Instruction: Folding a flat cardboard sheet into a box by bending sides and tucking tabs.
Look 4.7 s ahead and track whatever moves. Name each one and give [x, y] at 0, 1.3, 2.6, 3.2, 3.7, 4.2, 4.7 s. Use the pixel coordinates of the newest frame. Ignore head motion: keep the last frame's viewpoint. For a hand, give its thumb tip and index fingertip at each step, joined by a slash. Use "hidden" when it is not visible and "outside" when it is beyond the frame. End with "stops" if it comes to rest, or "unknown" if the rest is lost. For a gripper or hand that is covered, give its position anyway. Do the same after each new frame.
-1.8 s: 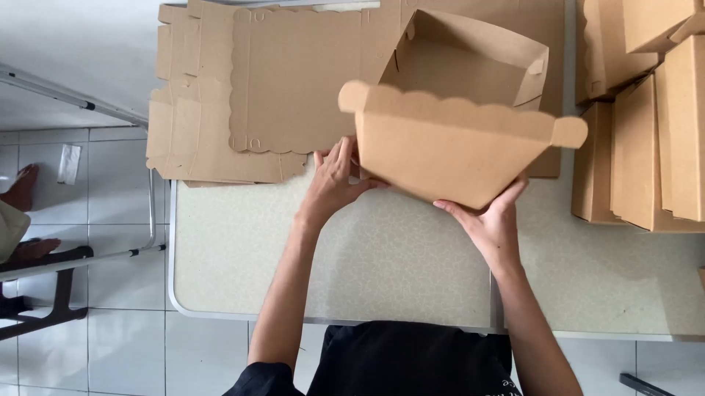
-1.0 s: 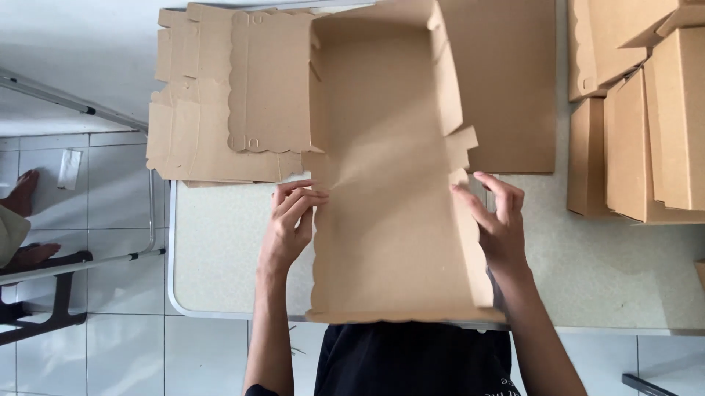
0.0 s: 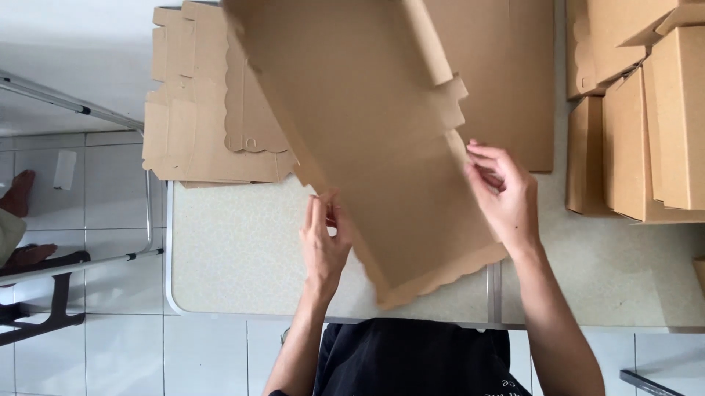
partly folded brown cardboard box: [372, 143] [358, 182] [340, 141] [346, 141] [341, 137] stops
left hand: [336, 206]/[338, 190] [404, 254]/[414, 264] [426, 199]/[422, 205] [448, 195]/[444, 196] [467, 193]/[470, 174] [456, 197]/[476, 142] [479, 185]/[486, 166]
right hand: [468, 166]/[469, 149] [477, 291]/[470, 269] [483, 181]/[482, 179] [479, 191]/[482, 196] [474, 191]/[486, 154] [465, 195]/[475, 158] [482, 180]/[485, 162]

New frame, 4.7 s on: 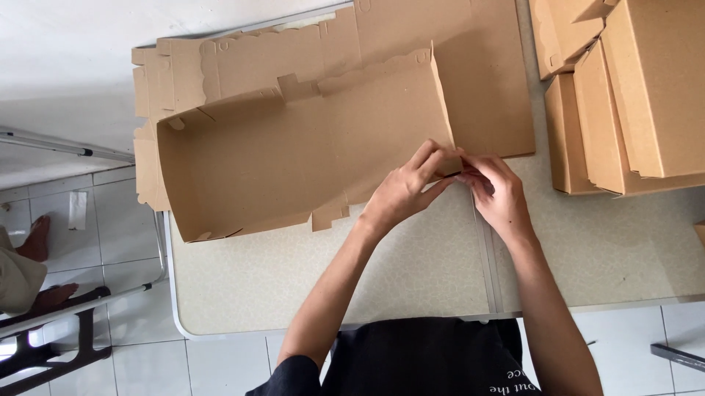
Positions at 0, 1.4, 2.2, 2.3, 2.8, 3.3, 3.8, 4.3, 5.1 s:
right hand: [460, 174]/[460, 156] [453, 173]/[488, 147] [455, 182]/[480, 161] [455, 182]/[481, 161] [457, 181]/[480, 176] [457, 181]/[482, 181] [458, 179]/[483, 181] [456, 179]/[482, 187] [453, 181]/[476, 188]

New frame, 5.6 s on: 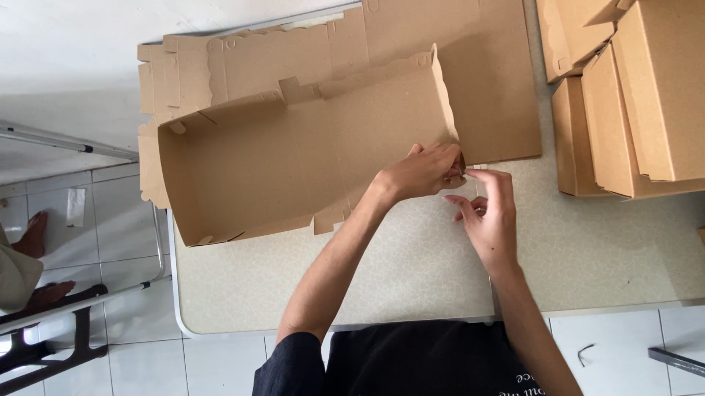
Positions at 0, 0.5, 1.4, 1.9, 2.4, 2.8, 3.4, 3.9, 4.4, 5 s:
partly folded brown cardboard box: [315, 152] [315, 153] [317, 152] [318, 154] [317, 153] [316, 152] [317, 153] [318, 152] [318, 155] [327, 169]
left hand: [453, 188]/[453, 174] [443, 183]/[448, 176] [434, 181]/[440, 176] [442, 189]/[442, 189] [450, 184]/[448, 191] [450, 184]/[449, 187] [445, 190]/[446, 187] [445, 187]/[444, 191] [447, 186]/[459, 186] [449, 223]/[462, 217]
right hand: [454, 192]/[471, 169] [454, 192]/[460, 175] [465, 180]/[465, 183] [471, 181]/[466, 183] [482, 185]/[470, 179] [474, 178]/[468, 183] [480, 179]/[460, 176] [471, 182]/[464, 179] [479, 181]/[462, 154] [461, 144]/[469, 133]

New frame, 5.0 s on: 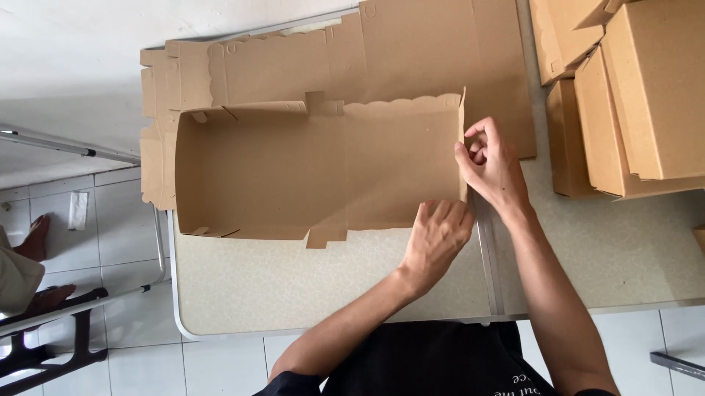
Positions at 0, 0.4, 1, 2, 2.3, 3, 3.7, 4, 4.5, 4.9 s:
partly folded brown cardboard box: [328, 172] [329, 178] [329, 196] [320, 184] [322, 194] [328, 200] stops
left hand: [449, 225]/[462, 220] [439, 247]/[460, 241] [446, 267]/[461, 262] [424, 256]/[432, 268] [446, 240]/[452, 249] [453, 137]/[448, 133] [452, 137]/[443, 133] [450, 129]/[442, 132] [451, 158]/[448, 147] [423, 149]/[420, 154]
right hand: [461, 148]/[468, 137] [458, 126]/[475, 106] [454, 135]/[466, 138] [459, 144]/[472, 130] [462, 144]/[463, 124] [471, 138]/[472, 129] [464, 142]/[461, 136] [460, 150]/[457, 145] [462, 162]/[472, 144] [468, 162]/[472, 154]

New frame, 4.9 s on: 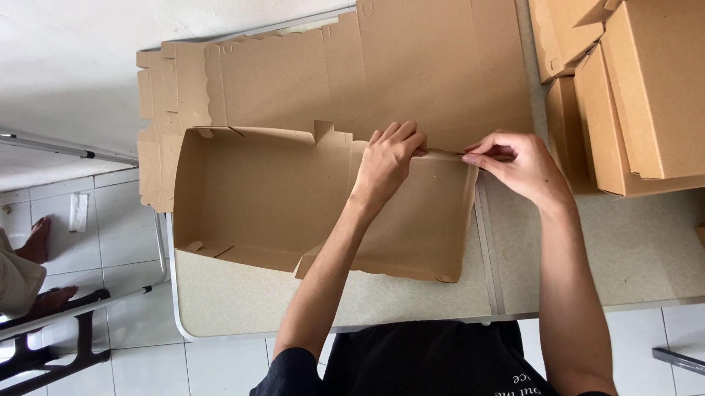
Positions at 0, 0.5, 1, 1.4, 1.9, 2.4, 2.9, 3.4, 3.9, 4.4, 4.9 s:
partly folded brown cardboard box: [327, 202] [330, 201] [325, 136] [354, 122] [354, 130] [370, 118] [370, 71] [348, 67] stops
left hand: [421, 148]/[418, 154] [425, 149]/[422, 156] [439, 178]/[436, 181] [417, 259]/[413, 203] [300, 136]/[275, 119] [305, 114]/[294, 108] [367, 184]/[365, 157] [405, 181]/[392, 181] [408, 176]/[403, 174] [406, 174]/[402, 172] [402, 167]/[399, 171]
right hand: [466, 161]/[470, 153] [460, 159]/[462, 154] [448, 211]/[447, 198] [424, 245]/[428, 194] [407, 78]/[423, 63] [420, 105]/[424, 64] [409, 49]/[441, 16] [424, 126]/[439, 129] [413, 162]/[417, 166] [418, 162]/[417, 162] [416, 163]/[413, 162]

